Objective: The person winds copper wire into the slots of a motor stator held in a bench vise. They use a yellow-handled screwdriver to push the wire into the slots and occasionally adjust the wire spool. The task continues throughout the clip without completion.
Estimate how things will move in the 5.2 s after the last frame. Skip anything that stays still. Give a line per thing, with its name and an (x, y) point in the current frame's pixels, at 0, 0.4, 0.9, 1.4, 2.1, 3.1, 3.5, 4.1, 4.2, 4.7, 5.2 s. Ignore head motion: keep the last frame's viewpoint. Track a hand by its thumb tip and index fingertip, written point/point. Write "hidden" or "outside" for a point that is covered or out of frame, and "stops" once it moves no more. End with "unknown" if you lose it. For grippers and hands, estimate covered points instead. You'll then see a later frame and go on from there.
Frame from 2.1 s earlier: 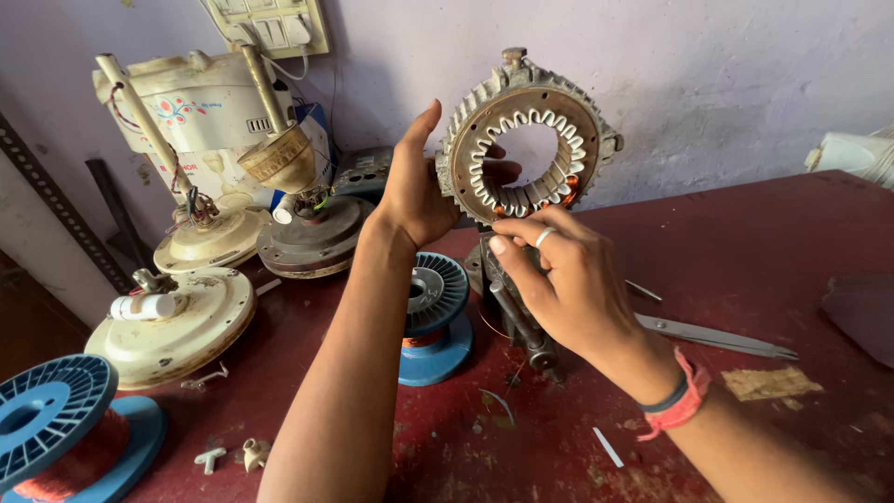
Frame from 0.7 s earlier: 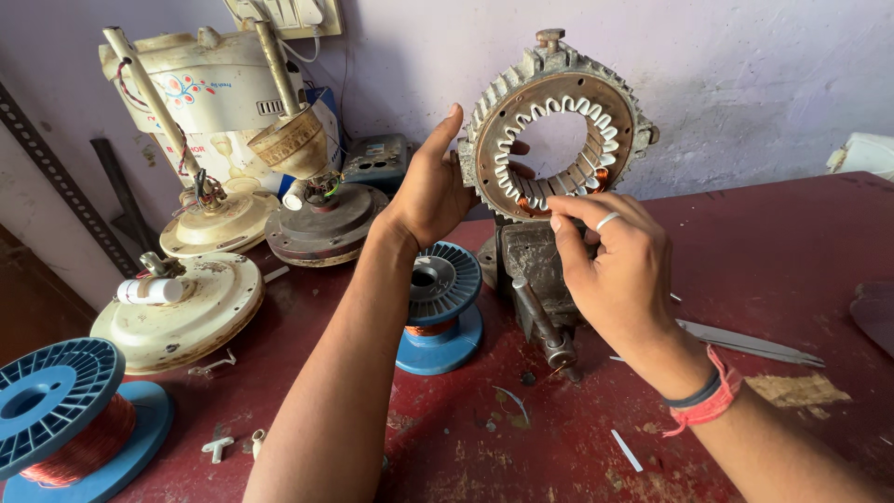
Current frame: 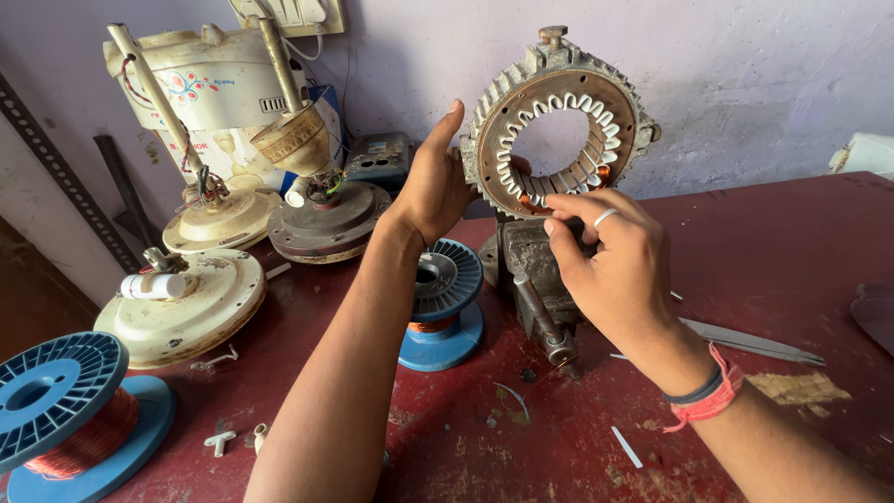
left hand: (454, 107)/(511, 132) (455, 108)/(485, 130) (455, 108)/(532, 156) (454, 107)/(511, 134) (464, 106)/(517, 129) (534, 208)/(521, 158) (540, 208)/(531, 164) (539, 215)/(537, 178) stops
right hand: (551, 223)/(551, 198) (553, 224)/(553, 198) (551, 224)/(552, 192) (553, 226)/(551, 201) (561, 250)/(565, 265) (553, 226)/(568, 234) (550, 227)/(561, 226) (543, 249)/(558, 263) (539, 261)/(555, 277) (443, 402)/(469, 413) (433, 423)/(446, 431)

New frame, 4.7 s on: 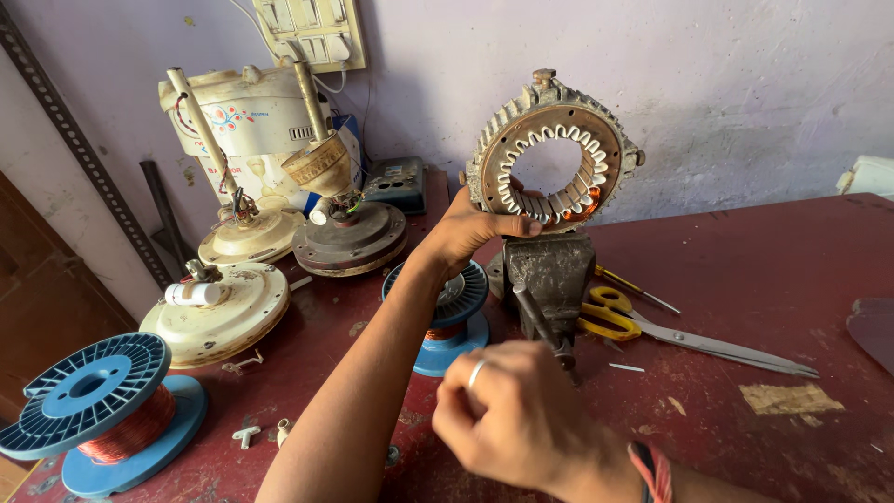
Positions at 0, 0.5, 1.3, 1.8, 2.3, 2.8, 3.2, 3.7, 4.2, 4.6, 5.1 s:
thin copper wire strand: hidden hidden (411, 383) (452, 379) (454, 421) (547, 392) (534, 376) (490, 340) (448, 351) (442, 353) (561, 222)
left hand: (535, 231)/(535, 194) (534, 230)/(536, 198) (534, 231)/(532, 191) (531, 230)/(531, 192) (522, 227)/(519, 182) (531, 232)/(527, 188) (535, 230)/(530, 186) (542, 227)/(532, 178) (549, 229)/(536, 177) (551, 231)/(537, 179) (543, 235)/(537, 186)
right hand: (440, 392)/(461, 401) (430, 409)/(440, 415) (414, 441)/(423, 418) (447, 459)/(500, 456) (522, 257)/(510, 225) (529, 254)/(533, 258) (567, 255)/(596, 280) (538, 287)/(568, 308) (492, 319)/(522, 331) (481, 333)/(508, 345) (576, 221)/(575, 225)

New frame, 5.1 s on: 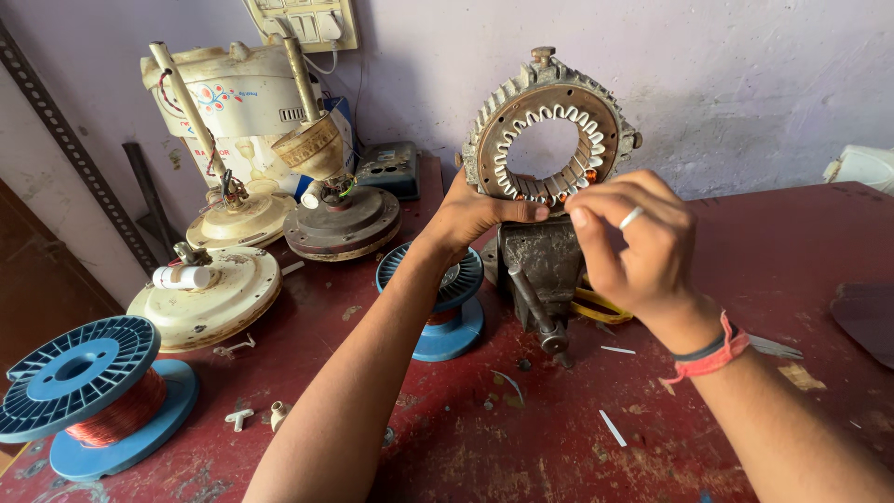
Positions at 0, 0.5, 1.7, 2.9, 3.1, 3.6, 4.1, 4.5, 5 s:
thin copper wire strand: (563, 204) (568, 195) hidden hidden hidden hidden (555, 170) stops
left hand: (542, 219)/(537, 170) (538, 208)/(526, 161) (490, 175)/(432, 108) (519, 194)/(526, 192) (499, 197)/(529, 187) (541, 207)/(522, 178) (450, 109)/(465, 105) (443, 122)/(513, 144) (458, 105)/(517, 149)
right hand: (579, 204)/(577, 207) (580, 194)/(580, 193) (550, 216)/(561, 176) (552, 220)/(564, 174) (554, 218)/(562, 176) (566, 203)/(564, 187) (561, 210)/(557, 189) (548, 220)/(550, 188) (539, 225)/(542, 188)

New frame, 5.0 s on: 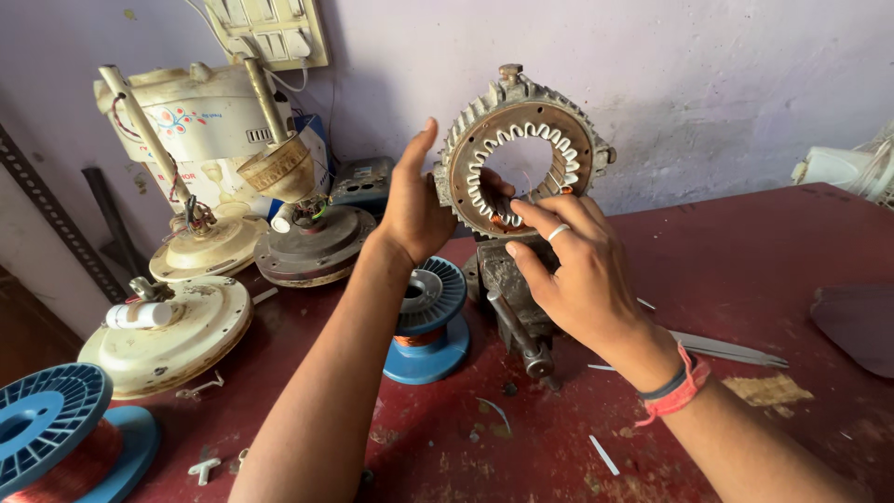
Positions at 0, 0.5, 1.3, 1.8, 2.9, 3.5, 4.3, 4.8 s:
left hand: (426, 122)/(490, 164) (429, 129)/(495, 156) (434, 150)/(492, 162) (420, 145)/(488, 169) (500, 224)/(496, 194) (497, 224)/(503, 202) (495, 226)/(505, 215) (503, 231)/(502, 202)
right hand: (516, 245)/(517, 206) (509, 246)/(511, 208) (509, 248)/(502, 223) (510, 248)/(501, 224) (519, 240)/(515, 223) (526, 233)/(519, 211) (524, 247)/(524, 248) (517, 301)/(528, 310)

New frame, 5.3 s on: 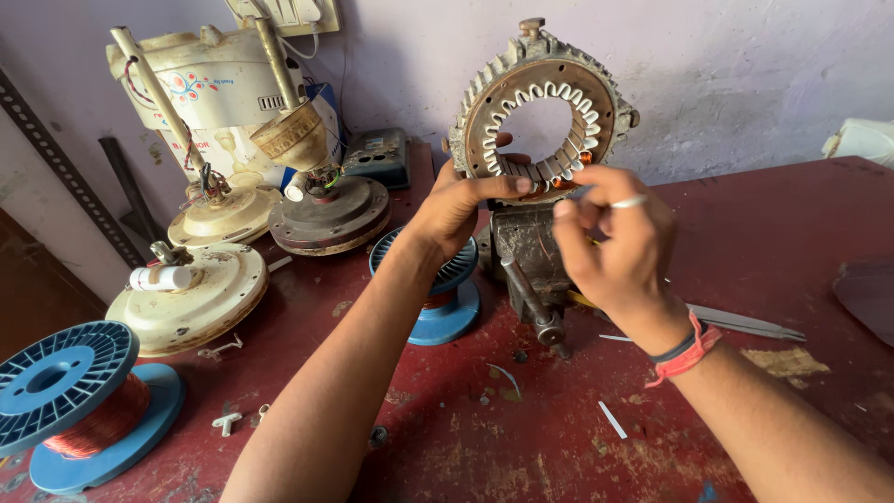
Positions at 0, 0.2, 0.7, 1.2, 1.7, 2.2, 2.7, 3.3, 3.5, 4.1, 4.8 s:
yellow-handled screwdriver: (656, 276) (656, 276) (656, 276) (656, 276) (656, 276) (656, 276) (601, 250) (834, 107) (776, 171) (699, 173) (709, 185)
right hand: (562, 199)/(575, 177) (540, 211)/(543, 185) (536, 204)/(542, 196) (629, 186)/(623, 185) (624, 187)/(628, 189) (604, 246)/(618, 234) (625, 256)/(629, 249) (706, 149)/(704, 154) (637, 176)/(633, 163) (578, 181)/(574, 174) (581, 183)/(584, 175)

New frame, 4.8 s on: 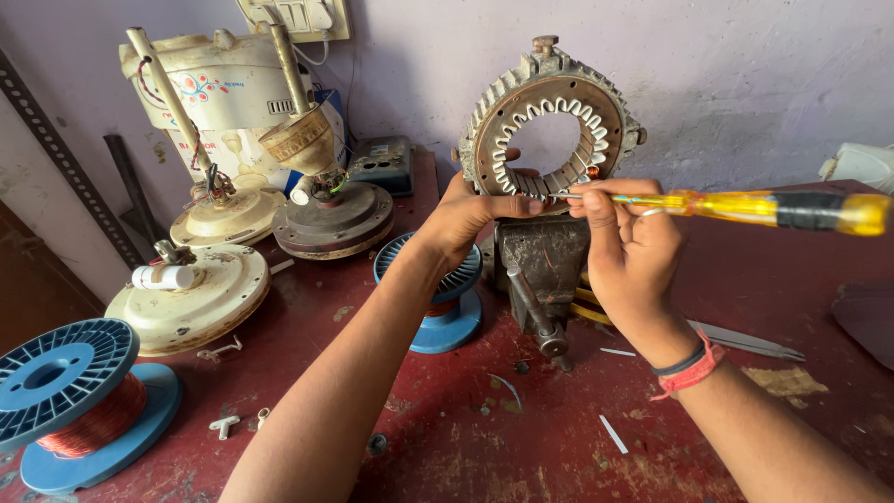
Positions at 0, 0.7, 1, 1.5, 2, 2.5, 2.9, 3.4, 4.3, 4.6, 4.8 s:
yellow-handled screwdriver: (726, 207) (722, 217) (719, 232) (697, 266) (695, 261) (627, 309) (633, 308) (632, 302) (682, 305) (684, 297) (671, 308)
left hand: (535, 212)/(518, 154) (535, 209)/(517, 154) (537, 211)/(517, 155) (537, 208)/(526, 162) (538, 209)/(521, 166) (539, 208)/(523, 164) (538, 207)/(525, 164) (538, 207)/(525, 167) (533, 210)/(531, 175) stops
right hand: (590, 198)/(593, 190) (586, 203)/(589, 198) (583, 203)/(590, 206) (579, 218)/(583, 213) (582, 210)/(589, 207) (565, 216)/(574, 218) (565, 223)/(576, 216) (562, 220)/(572, 211) (576, 223)/(578, 223) (575, 220)/(577, 223) (572, 224)/(580, 230)

